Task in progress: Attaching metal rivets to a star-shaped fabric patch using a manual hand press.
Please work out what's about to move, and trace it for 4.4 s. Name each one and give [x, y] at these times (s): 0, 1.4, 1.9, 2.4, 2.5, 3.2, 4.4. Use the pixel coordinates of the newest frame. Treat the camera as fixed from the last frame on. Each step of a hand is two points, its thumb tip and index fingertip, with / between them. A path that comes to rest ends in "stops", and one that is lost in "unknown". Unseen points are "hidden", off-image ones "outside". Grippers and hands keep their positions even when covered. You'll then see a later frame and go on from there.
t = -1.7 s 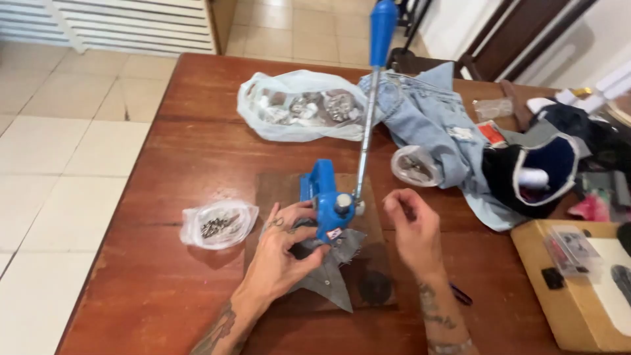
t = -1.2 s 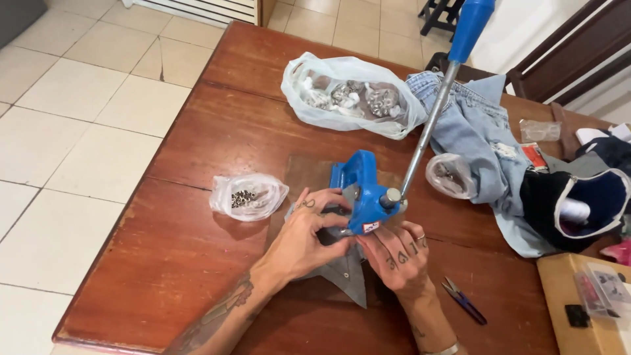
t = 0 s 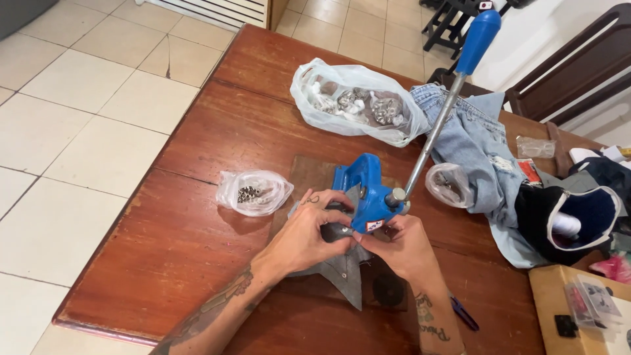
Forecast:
gray star-shaped fabric patch: [337, 264] [323, 261] [326, 240] [326, 238] [328, 239] [322, 237] [313, 285]
metal press lever with blue grip: [449, 103] [567, 183] [397, 278] [360, 282] [365, 274] [453, 99] [453, 99]
left hand: [353, 246]/[355, 233] outside/[613, 235] [399, 307]/[378, 312] [345, 327]/[339, 354] [352, 313]/[359, 337] [416, 61]/[410, 87] [331, 278]/[319, 252]
right hand: [351, 236]/[358, 235] [351, 232]/[359, 234] [354, 231]/[365, 223] [355, 234]/[363, 225] [360, 232]/[363, 219] [358, 217]/[363, 217] [343, 262]/[353, 252]

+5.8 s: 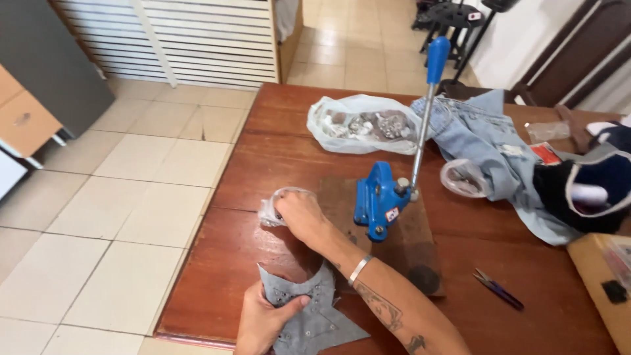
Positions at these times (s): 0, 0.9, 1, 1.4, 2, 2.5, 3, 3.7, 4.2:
gray star-shaped fabric patch: [308, 316] [307, 308] [308, 308] [309, 310] [309, 311] [310, 309] [309, 310] [353, 280] [356, 254]
small metal rivet: hidden hidden hidden [314, 247] [378, 231] [390, 226] [376, 232] [377, 233] hidden
left hand: [309, 298]/[296, 289] [308, 295]/[298, 284] [308, 295]/[297, 284] [306, 299]/[293, 288] [308, 299]/[298, 291] [307, 299]/[294, 290] [306, 299]/[295, 290] [369, 264]/[363, 243] [378, 232]/[365, 213]
right hand: [290, 209]/[284, 212] [279, 213]/[270, 206] [276, 215]/[272, 202] [316, 250]/[315, 243] [375, 234]/[392, 223] [390, 233]/[394, 221] [373, 238]/[378, 223] [379, 254]/[378, 254] [381, 226]/[382, 227]

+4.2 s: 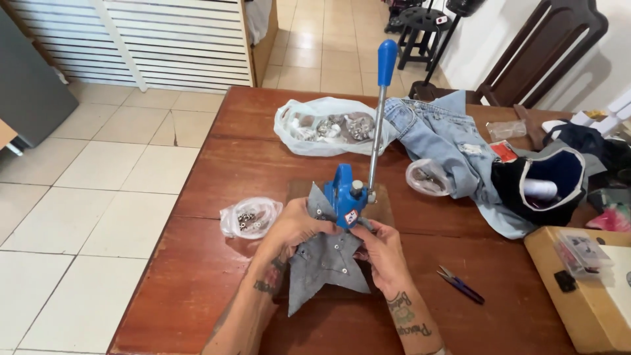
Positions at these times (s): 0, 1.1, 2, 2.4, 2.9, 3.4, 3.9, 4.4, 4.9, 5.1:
small metal washer: hidden hidden hidden hidden hidden [371, 196] [381, 198] [389, 200] [371, 210] [363, 215]
left hand: [342, 231]/[331, 213] [338, 235]/[327, 221] [339, 234]/[334, 215] [316, 214]/[309, 187] [344, 237]/[345, 235] stops
right hand: [346, 224]/[349, 225] [345, 228]/[349, 220] [338, 240]/[342, 230] [337, 242]/[341, 231] [341, 243]/[348, 235] [383, 223]/[382, 213] [380, 198]/[394, 194] [392, 199]/[392, 199] [374, 215]/[381, 211] [354, 231]/[356, 227]

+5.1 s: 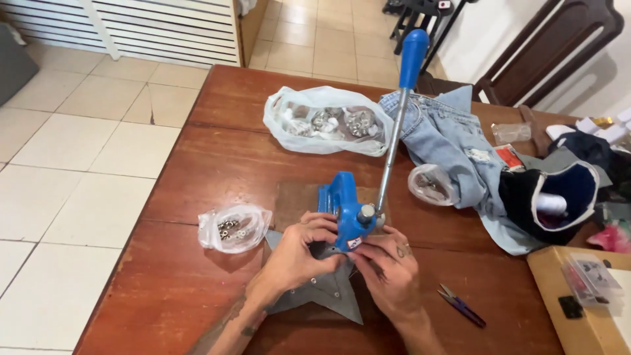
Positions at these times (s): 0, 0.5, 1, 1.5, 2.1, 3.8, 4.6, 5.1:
gray star-shaped fabric patch: [319, 281] [316, 284] [315, 285] [315, 284] [314, 286] [304, 276] [313, 266] [319, 278]
metal press lever with blue grip: [398, 119] [398, 119] [398, 119] [398, 119] [398, 119] [364, 303] [391, 121] [393, 120]
small metal washer: [360, 229] [331, 251] [329, 249] [329, 249] [329, 249] hidden hidden hidden
left hand: [343, 258]/[342, 249] [340, 259]/[346, 249] [339, 260]/[345, 250] [339, 259]/[344, 250] [340, 261]/[340, 245] [373, 336]/[342, 342] [419, 3]/[420, 51] [318, 235]/[323, 222]
right hand: [352, 252]/[355, 248] [348, 254]/[345, 249] [344, 251]/[340, 242] [341, 251]/[338, 245] [341, 253]/[340, 244] [339, 244]/[348, 234] [342, 240]/[339, 238] [343, 240]/[335, 234]

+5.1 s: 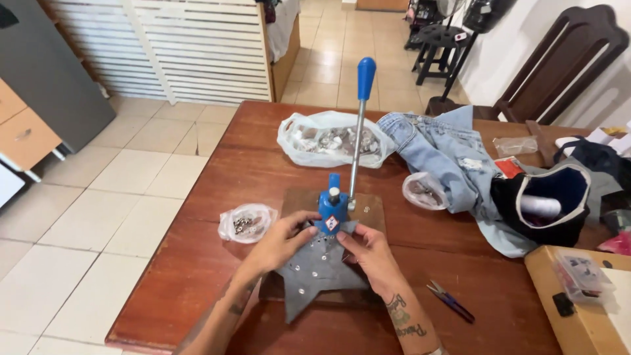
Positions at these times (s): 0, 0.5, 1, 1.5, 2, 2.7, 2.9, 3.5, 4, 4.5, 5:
gray star-shaped fabric patch: [317, 266] [311, 279] [307, 291] [315, 312] [303, 321] [293, 323] [293, 323] [301, 319] [305, 320] [306, 319] [330, 301]
small metal rivet: hidden hidden hidden hidden hidden hidden hidden [295, 251] [331, 237] stops
left hand: [315, 228]/[322, 220] [318, 266]/[317, 259] [294, 292]/[290, 284] [292, 296]/[295, 283] [283, 305]/[278, 307] [280, 305]/[282, 294] [278, 304]/[280, 295] [280, 308]/[281, 296] [281, 309]/[283, 297] [292, 309]/[291, 305] [322, 279]/[321, 274]
right hand: [337, 234]/[332, 230] [325, 246]/[326, 244] [315, 285]/[318, 266] [306, 283]/[312, 277] [250, 235]/[245, 237] [253, 224]/[251, 228] [261, 225]/[254, 231] [299, 256]/[305, 250] [332, 238]/[355, 225] [324, 293]/[323, 261] [334, 277]/[337, 269]

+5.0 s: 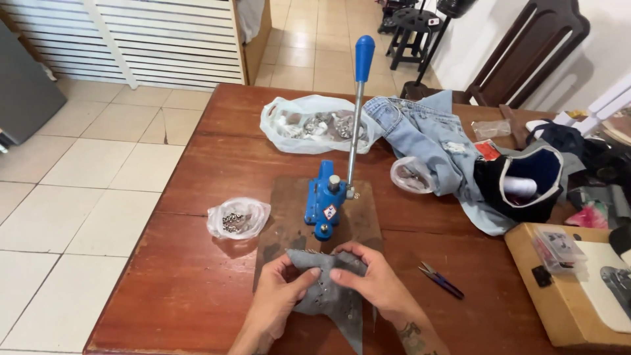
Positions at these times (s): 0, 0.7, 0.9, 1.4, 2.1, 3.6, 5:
gray star-shaped fabric patch: [327, 291] [329, 257] [330, 256] [328, 259] [327, 261] [345, 255] [333, 260]
left hand: [319, 270]/[316, 264] [320, 229]/[318, 230] [321, 223]/[315, 230] [319, 225]/[311, 233] [328, 235]/[327, 227] [332, 238]/[329, 227] [330, 240]/[328, 226]
right hand: [331, 267]/[332, 258] [328, 227]/[336, 215] [326, 224]/[337, 212] [324, 227]/[337, 214] [328, 228]/[343, 217] [369, 191]/[376, 188] [327, 228]/[330, 227]

